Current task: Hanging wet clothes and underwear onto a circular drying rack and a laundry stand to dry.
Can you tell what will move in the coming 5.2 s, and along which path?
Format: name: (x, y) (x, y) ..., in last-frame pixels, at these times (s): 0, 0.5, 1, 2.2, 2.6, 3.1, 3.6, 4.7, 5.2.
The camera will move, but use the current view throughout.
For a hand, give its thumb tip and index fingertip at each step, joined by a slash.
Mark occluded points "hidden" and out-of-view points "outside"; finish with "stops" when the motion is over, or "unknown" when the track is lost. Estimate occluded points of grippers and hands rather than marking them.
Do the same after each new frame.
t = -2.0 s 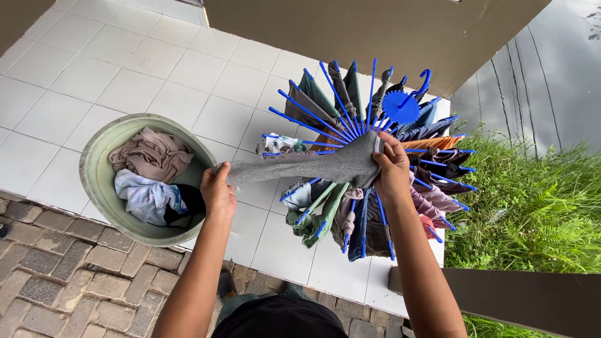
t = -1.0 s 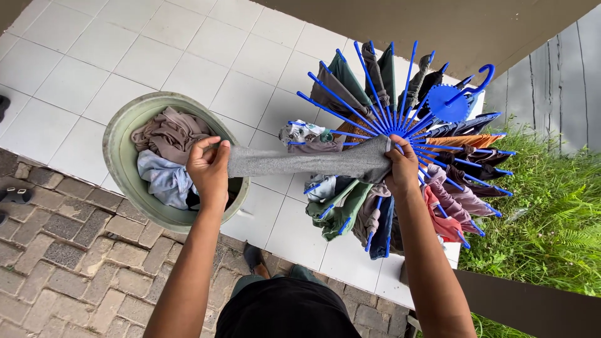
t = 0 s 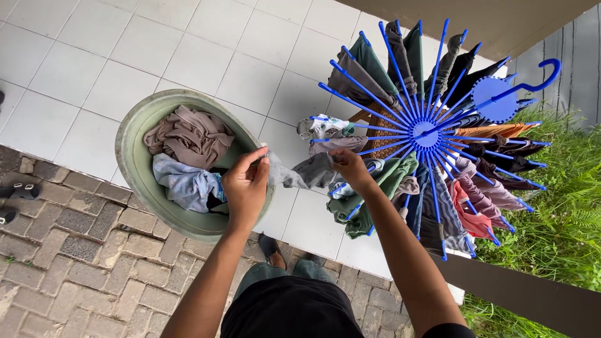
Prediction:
long gray sock: (302, 174) (301, 166) (283, 166) (321, 151) (333, 150) (353, 143) (353, 147) stops
left hand: (267, 161)/(265, 149) (269, 160)/(266, 147) (257, 152)/(253, 138) (293, 154)/(287, 138) (303, 159)/(297, 143) (325, 161)/(321, 142) (331, 163)/(329, 142) (318, 164)/(312, 146) (315, 168)/(307, 149)
right hand: (331, 164)/(328, 154) (335, 157)/(334, 150) (304, 168)/(295, 156) (349, 156)/(344, 148) (367, 145)/(367, 141) (391, 140)/(388, 133) (365, 148)/(364, 144) (364, 160)/(357, 146) (349, 167)/(346, 148)

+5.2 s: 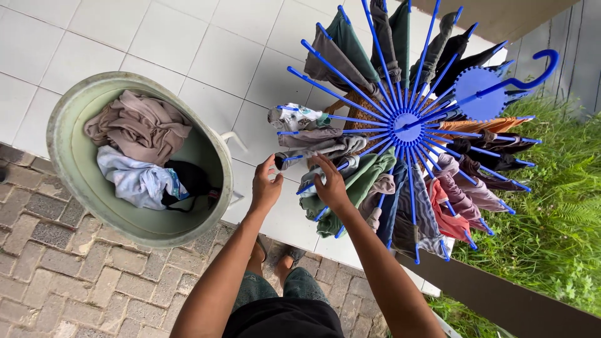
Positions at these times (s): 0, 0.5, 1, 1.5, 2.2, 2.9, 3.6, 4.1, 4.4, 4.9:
black garment with strap: (189, 180) (189, 180) (189, 180) (193, 189) (163, 170) (104, 216) (217, 237) (286, 244) (326, 255) (354, 252)
light blue patterned garment: (140, 181) (140, 181) (140, 181) (145, 186) (144, 180) (127, 181) stops
left hand: (282, 175)/(273, 154) (249, 207)/(236, 183) (155, 210)/(138, 188) (145, 214)/(149, 210) (139, 218)/(137, 209) (110, 197)/(123, 179) (192, 224)/(206, 191) (264, 223)/(260, 179) (295, 262)/(290, 246) (329, 288)/(336, 262)
right hand: (316, 177)/(313, 156) (280, 202)/(280, 179) (205, 207)/(194, 193) (199, 190)/(206, 177) (175, 168)/(189, 158) (130, 270)/(115, 259) (253, 200)/(252, 191) (330, 207)/(328, 208) (397, 214)/(387, 214) (438, 184)/(431, 185)

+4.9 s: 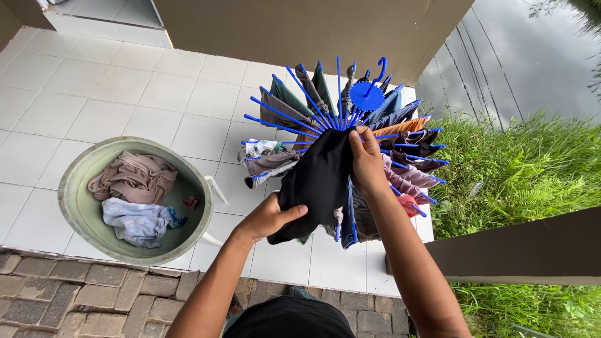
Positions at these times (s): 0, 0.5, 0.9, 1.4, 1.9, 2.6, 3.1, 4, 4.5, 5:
black garment with strap: (316, 183) (279, 197) (264, 192) (220, 146) (230, 104) (277, 125) (271, 126) (246, 125) stops
left hand: (305, 211)/(309, 203) (284, 188)/(284, 172) (254, 183)/(253, 169) (213, 127)/(212, 125) (223, 94)/(219, 96) (264, 116)/(261, 109) (253, 115)/(251, 104) (241, 145)/(234, 132) (182, 196)/(174, 187) (151, 240)/(155, 227)
right hand: (354, 132)/(351, 135) (321, 173)/(307, 179) (273, 199)/(265, 182) (235, 132)/(236, 129) (248, 105)/(250, 106) (294, 119)/(295, 121) (289, 124)/(290, 126) (261, 146)/(263, 139) (207, 184)/(204, 176) (170, 219)/(165, 212)

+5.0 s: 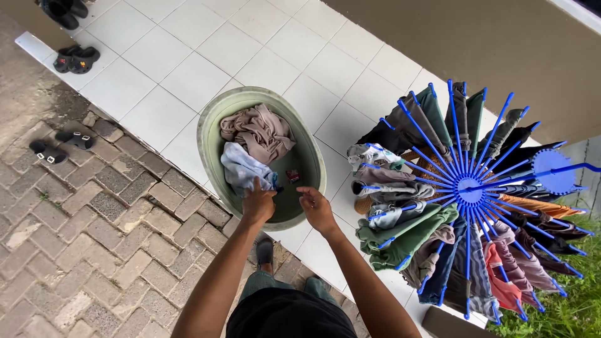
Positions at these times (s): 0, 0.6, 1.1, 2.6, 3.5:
light blue patterned garment: (246, 170) (257, 174) (289, 178) (382, 229) (358, 241)
left hand: (271, 204)/(276, 193) (251, 166)/(256, 167) (251, 147)/(256, 145) (372, 211)/(383, 212) (350, 212)/(368, 217)
right hand: (301, 199)/(298, 190) (289, 197)/(290, 180) (298, 188)/(297, 170) (437, 238)/(449, 233) (395, 261)/(403, 235)

